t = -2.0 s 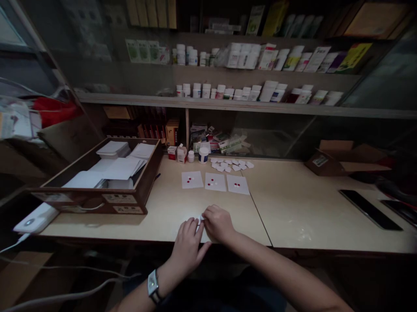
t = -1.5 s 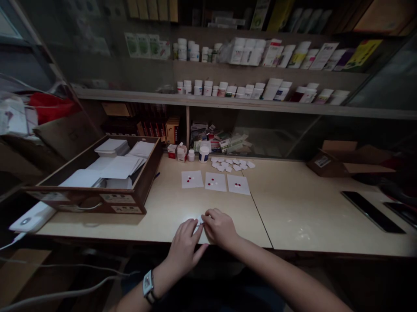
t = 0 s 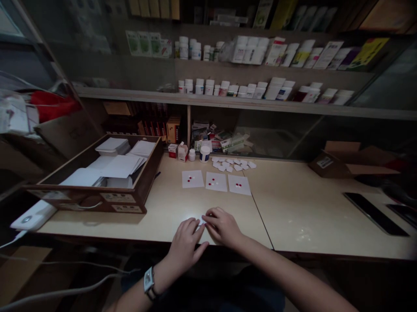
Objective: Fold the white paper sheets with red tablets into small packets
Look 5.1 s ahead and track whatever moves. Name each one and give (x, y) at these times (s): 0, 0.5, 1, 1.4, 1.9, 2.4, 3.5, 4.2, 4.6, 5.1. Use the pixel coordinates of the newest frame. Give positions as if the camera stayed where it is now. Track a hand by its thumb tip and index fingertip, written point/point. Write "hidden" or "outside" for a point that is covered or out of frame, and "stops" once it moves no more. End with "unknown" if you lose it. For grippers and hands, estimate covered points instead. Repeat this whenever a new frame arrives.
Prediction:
small folded white paper packet: (202, 222) (202, 222) (203, 222) (201, 221) (207, 192) stops
left hand: (205, 241)/(207, 226) (197, 237)/(207, 220) (204, 228)/(205, 225) (202, 222)/(200, 220) (205, 194)/(204, 192) (204, 193)/(203, 187) (205, 195)/(207, 197) (204, 195)/(206, 197) (204, 194)/(205, 196) (205, 191)/(203, 192)
right hand: (207, 224)/(201, 219) (204, 234)/(200, 220) (206, 221)/(203, 218) (206, 221)/(201, 217) (206, 196)/(209, 193) (210, 188)/(210, 195) (209, 190)/(210, 193) (209, 190)/(210, 192) (207, 195)/(207, 195) (207, 195)/(208, 198)

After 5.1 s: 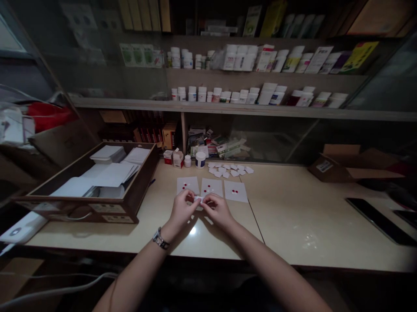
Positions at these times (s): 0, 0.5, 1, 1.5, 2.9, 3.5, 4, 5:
small folded white paper packet: (199, 200) (202, 201) (200, 201) (201, 201) (201, 202) (202, 204) (204, 195) (241, 176)
left hand: (199, 199)/(196, 200) (201, 203)/(203, 204) (199, 204)/(201, 205) (199, 203)/(201, 206) (202, 199)/(196, 196) (202, 201)/(196, 196) (195, 186)/(195, 185) (190, 188)/(194, 185)
right hand: (201, 203)/(202, 206) (203, 202)/(205, 205) (205, 207)/(197, 201) (204, 206)/(202, 206) (203, 201)/(204, 196) (201, 206)/(202, 195) (207, 199)/(208, 194) (238, 179)/(237, 177)

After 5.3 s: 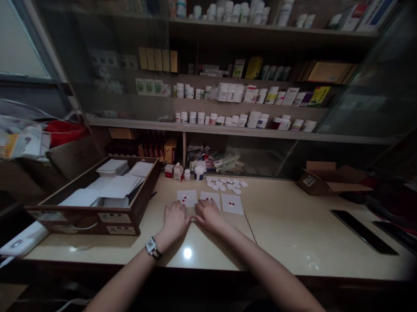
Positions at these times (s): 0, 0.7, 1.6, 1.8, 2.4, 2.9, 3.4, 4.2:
white paper sheet with red tablets: (187, 198) (187, 235) (184, 236) (184, 236) (189, 237) (189, 232) (189, 227) (191, 225)
left hand: (188, 213)/(185, 207) (195, 257)/(192, 245) (188, 263)/(190, 253) (188, 263)/(190, 252) (185, 252)/(192, 245) (184, 247)/(190, 244) (181, 234)/(183, 237) (181, 227)/(184, 222)
right hand: (196, 214)/(196, 207) (200, 250)/(198, 239) (185, 244)/(183, 236) (186, 246)/(184, 237) (199, 247)/(195, 248) (200, 246)/(197, 247) (198, 233)/(198, 236) (199, 226)/(196, 219)

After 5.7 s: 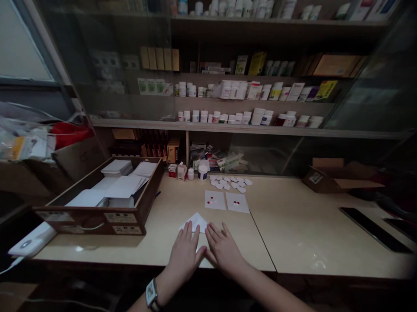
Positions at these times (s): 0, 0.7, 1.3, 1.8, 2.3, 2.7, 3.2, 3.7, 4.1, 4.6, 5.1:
left hand: (203, 247)/(199, 228) (195, 238)/(201, 228) (190, 241)/(201, 228) (194, 240)/(202, 232) (197, 241)/(200, 241) (197, 239)/(199, 240) (198, 238)/(200, 240) (196, 230)/(199, 220) (195, 227)/(198, 218) (197, 239)/(202, 223) (200, 246)/(203, 226)
right hand: (204, 249)/(202, 232) (208, 268)/(205, 249) (208, 246)/(201, 244) (208, 242)/(201, 236) (212, 243)/(202, 234) (209, 243)/(202, 240) (205, 245)/(204, 242) (204, 230)/(205, 231) (204, 228)/(204, 230) (203, 228)/(204, 230) (204, 248)/(199, 234)

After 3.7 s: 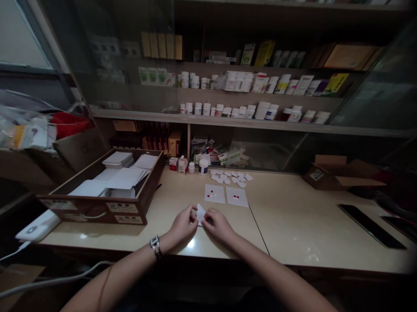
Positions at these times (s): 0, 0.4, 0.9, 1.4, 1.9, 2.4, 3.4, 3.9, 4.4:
left hand: (196, 221)/(198, 212) (195, 218)/(198, 210) (196, 229)/(201, 215) (199, 236)/(202, 218) (199, 242)/(202, 219) (200, 222)/(203, 220) (198, 219)/(200, 220) (195, 217)/(194, 211) (197, 218)/(196, 214)
right hand: (203, 222)/(204, 223) (203, 220)/(204, 222) (202, 220)/(203, 221) (203, 238)/(198, 225) (209, 249)/(202, 226) (204, 211)/(202, 208) (197, 210)/(195, 210) (197, 212)/(194, 208) (199, 216)/(197, 216)

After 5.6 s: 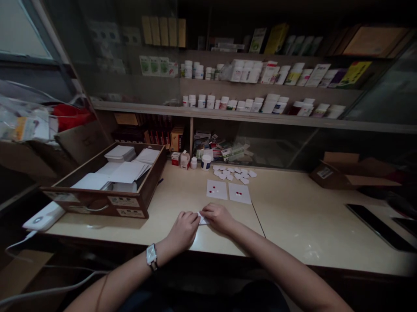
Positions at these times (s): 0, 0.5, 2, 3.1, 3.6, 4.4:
left hand: (196, 225)/(202, 221) (196, 231)/(205, 220) (211, 240)/(210, 222) (201, 213)/(202, 201) (207, 215)/(206, 214) (210, 235)/(211, 226)
right hand: (203, 216)/(199, 216) (205, 219)/(200, 216) (221, 212)/(219, 213) (208, 219)/(212, 215) (211, 214)/(210, 213) (210, 219)/(210, 223)

